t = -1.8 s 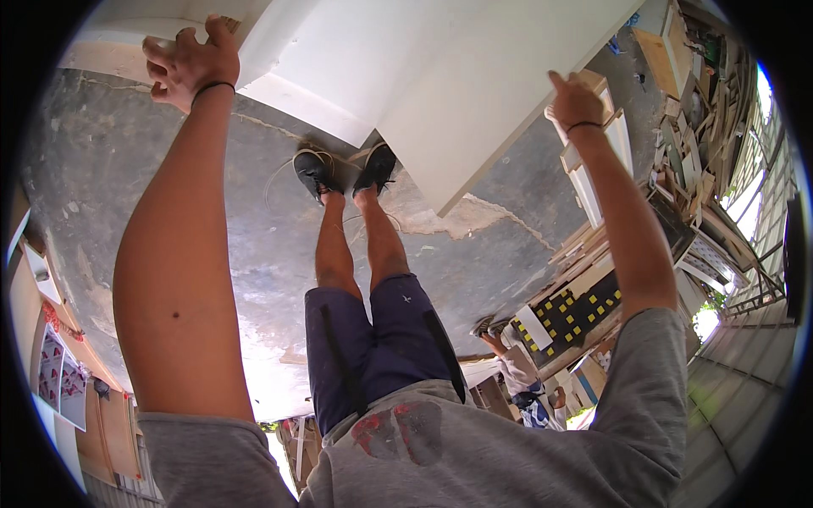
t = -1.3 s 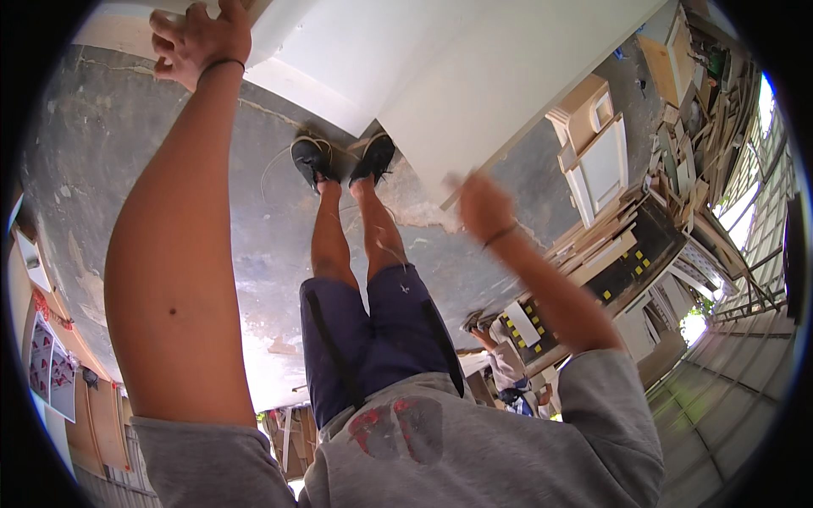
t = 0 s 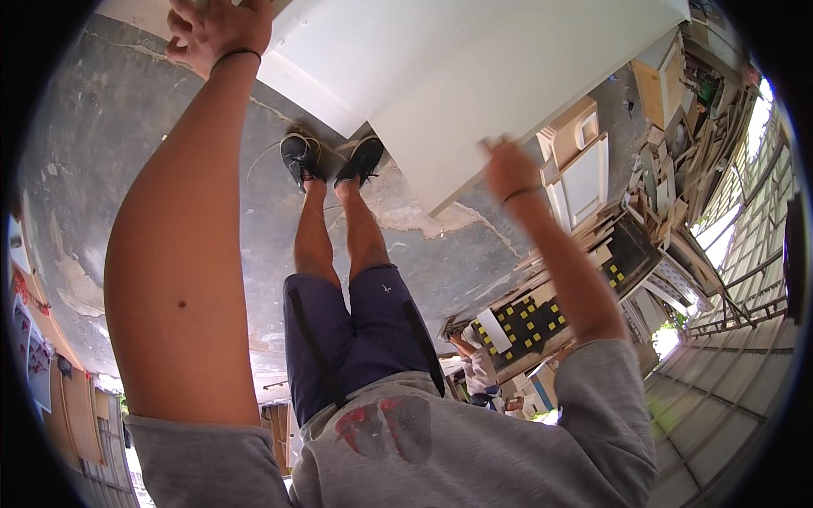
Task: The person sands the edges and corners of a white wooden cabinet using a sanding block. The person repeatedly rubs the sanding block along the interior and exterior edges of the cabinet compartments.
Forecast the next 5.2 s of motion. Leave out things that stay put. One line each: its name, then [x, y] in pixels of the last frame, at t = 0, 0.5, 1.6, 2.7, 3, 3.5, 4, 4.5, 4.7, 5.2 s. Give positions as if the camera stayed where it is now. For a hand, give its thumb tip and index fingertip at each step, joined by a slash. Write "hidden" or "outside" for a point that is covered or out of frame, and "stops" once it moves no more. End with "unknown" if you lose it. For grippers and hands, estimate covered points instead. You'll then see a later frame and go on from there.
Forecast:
small utility knife with a metal blade: hidden hidden [398, 250] hidden hidden hidden [454, 264] [463, 262] [479, 262] [554, 203]
left hand: outside outside outside outside outside [388, 114]/[368, 84] [492, 120]/[483, 110] [403, 180]/[394, 182] [397, 178]/[383, 181] [477, 144]/[465, 137]
right hand: [495, 157]/[485, 146] [406, 255]/[404, 244] [404, 255]/[408, 245] [404, 244]/[407, 234] [510, 162]/[503, 144] [409, 273]/[403, 267] [454, 274]/[451, 262] [460, 269]/[461, 258] [481, 268]/[477, 258] [552, 214]/[553, 201]

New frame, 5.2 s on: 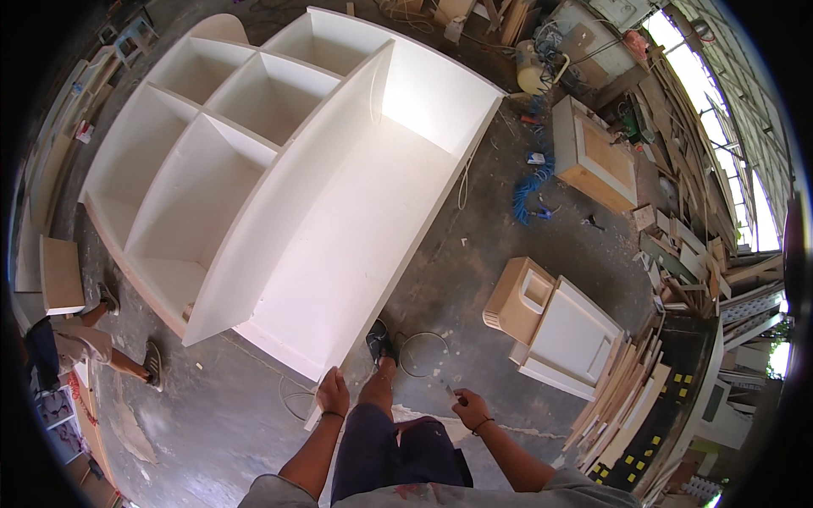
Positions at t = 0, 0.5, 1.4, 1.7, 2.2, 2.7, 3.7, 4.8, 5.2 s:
small utility knife with a metal blade: [455, 395] [482, 344] [550, 231] [541, 164] hidden hidden hidden hidden hidden
left hand: [339, 374]/[337, 370] [387, 299]/[384, 292] [490, 111]/[490, 111] [484, 127]/[482, 129] [402, 211]/[407, 226] [410, 208]/[412, 219] [410, 213]/[412, 224] [411, 209]/[416, 218] [411, 206]/[415, 215]
right hand: [454, 406]/[455, 394] [480, 352]/[480, 343] [551, 236]/[551, 234] [545, 170]/[542, 164] [496, 103]/[497, 104] [492, 127]/[490, 126] [481, 128]/[480, 127] [504, 99]/[501, 100] [486, 136]/[482, 135]

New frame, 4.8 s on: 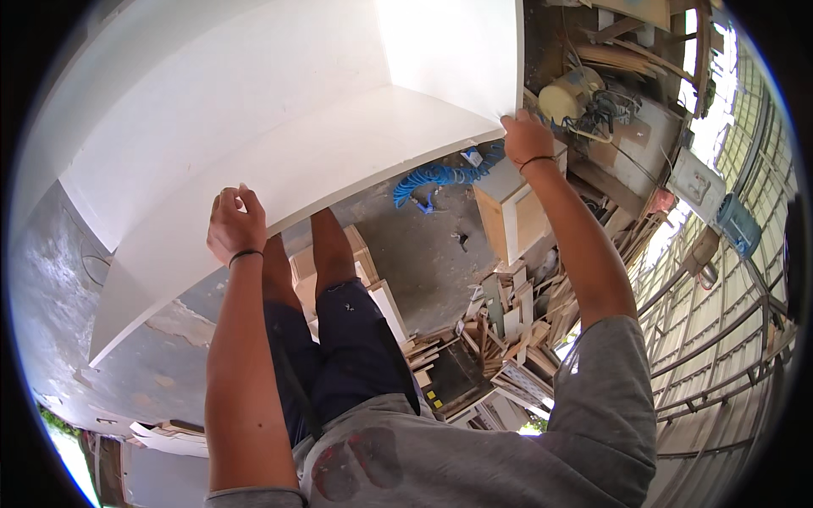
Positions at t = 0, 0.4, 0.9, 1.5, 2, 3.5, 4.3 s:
small utility knife with a metal blade: hidden hidden [470, 149] hidden hidden hidden [480, 123]
right hand: [510, 130]/[505, 125] [434, 152]/[431, 142] [475, 138]/[471, 124] [451, 149]/[450, 134] [480, 137]/[475, 126] [458, 145]/[453, 131] [472, 134]/[464, 123]

